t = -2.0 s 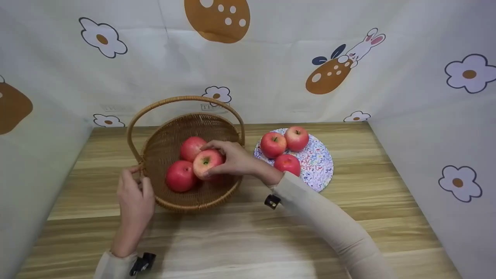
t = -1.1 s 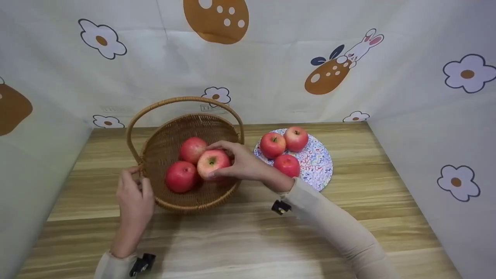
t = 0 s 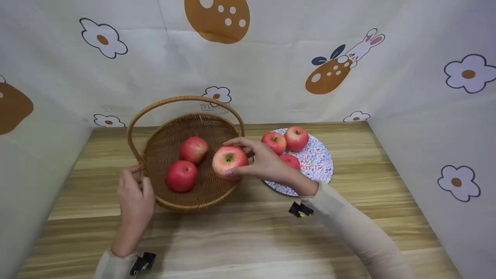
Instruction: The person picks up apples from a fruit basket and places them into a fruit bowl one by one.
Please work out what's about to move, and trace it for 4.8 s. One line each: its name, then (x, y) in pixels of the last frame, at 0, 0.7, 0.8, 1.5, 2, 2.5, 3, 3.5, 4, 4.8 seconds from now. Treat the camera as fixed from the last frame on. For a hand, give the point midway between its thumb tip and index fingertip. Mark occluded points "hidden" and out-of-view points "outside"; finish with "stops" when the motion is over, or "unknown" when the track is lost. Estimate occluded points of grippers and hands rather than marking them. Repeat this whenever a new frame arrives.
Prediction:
red and yellow apple: (230, 162) (242, 161) (244, 161) (255, 157) (260, 155) (264, 155) (270, 154) (275, 155) (280, 155) (293, 149)
right hand: (222, 161) (236, 159) (237, 160) (250, 155) (254, 153) (258, 153) (264, 152) (271, 152) (278, 152) (290, 147)

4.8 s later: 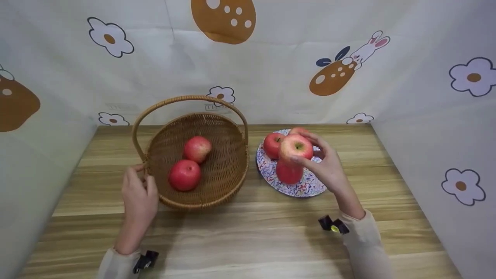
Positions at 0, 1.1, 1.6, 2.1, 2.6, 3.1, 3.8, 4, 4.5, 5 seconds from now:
red and yellow apple: (297, 150) (312, 144) (318, 142) (322, 142) (325, 143) (326, 144) (325, 149) (325, 150) stops
right hand: (294, 147) (310, 141) (315, 139) (319, 138) (323, 138) (326, 139) (325, 143) (324, 145) stops

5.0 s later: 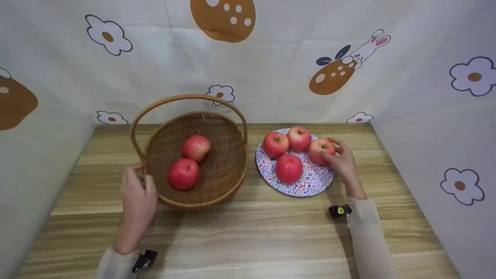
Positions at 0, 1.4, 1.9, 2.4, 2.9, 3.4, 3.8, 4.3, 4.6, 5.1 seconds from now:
right hand: (321, 146) (326, 144) (326, 140) (322, 138) (317, 139) (308, 138) (296, 138) (280, 142) (268, 145) (244, 148)

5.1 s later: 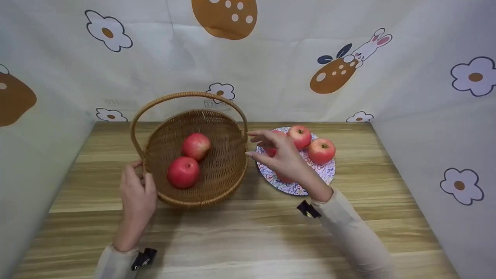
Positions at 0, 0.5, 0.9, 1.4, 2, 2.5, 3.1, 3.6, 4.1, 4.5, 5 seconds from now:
right hand: (245, 147) (227, 147) (217, 151) (205, 153) (196, 156) (188, 160) (184, 164) (179, 169) (178, 173) (177, 174) (175, 176)

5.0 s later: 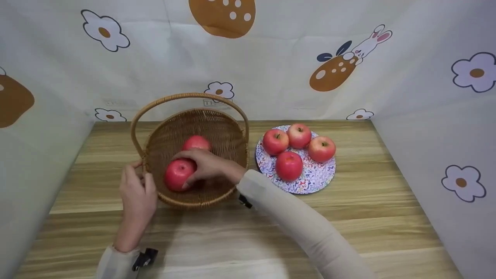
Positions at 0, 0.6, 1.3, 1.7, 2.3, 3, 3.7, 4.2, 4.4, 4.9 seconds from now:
deep red apple: (181, 175) (180, 177) (183, 176) (187, 174) (188, 172) (193, 167) (200, 169) (211, 168) (216, 168) (230, 169)
right hand: (175, 176) (175, 178) (177, 176) (181, 174) (181, 172) (189, 169) (196, 170) (207, 169) (212, 169) (226, 170)

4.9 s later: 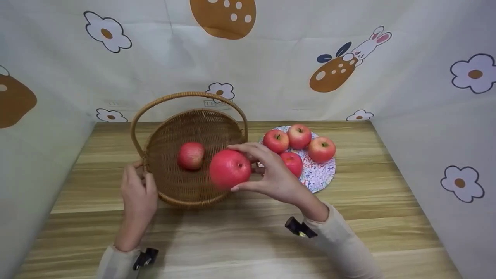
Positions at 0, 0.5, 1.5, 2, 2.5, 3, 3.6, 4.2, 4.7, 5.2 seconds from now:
deep red apple: (230, 169) (238, 171) (257, 169) (266, 170) (276, 168) (287, 167) (302, 164) (311, 163) (317, 164) (319, 165)
right hand: (226, 170) (235, 172) (255, 171) (262, 172) (273, 169) (284, 168) (299, 164) (309, 163) (315, 162) (317, 164)

